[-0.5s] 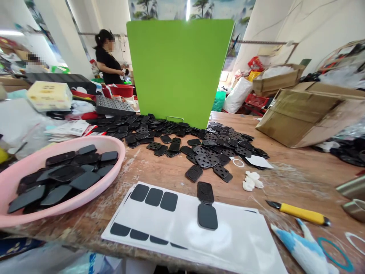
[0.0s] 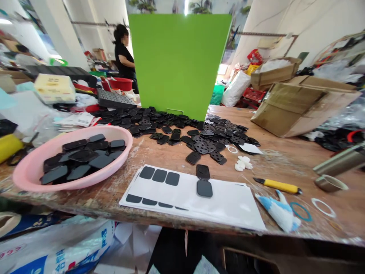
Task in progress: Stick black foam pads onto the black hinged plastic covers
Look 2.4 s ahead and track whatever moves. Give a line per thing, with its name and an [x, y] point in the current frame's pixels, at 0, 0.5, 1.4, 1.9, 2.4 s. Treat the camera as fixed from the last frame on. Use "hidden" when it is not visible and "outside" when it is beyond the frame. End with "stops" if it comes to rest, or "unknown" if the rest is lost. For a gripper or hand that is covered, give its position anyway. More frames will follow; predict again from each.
black hinged plastic cover: [204, 180] [204, 180] [201, 182] [188, 191] [108, 135]

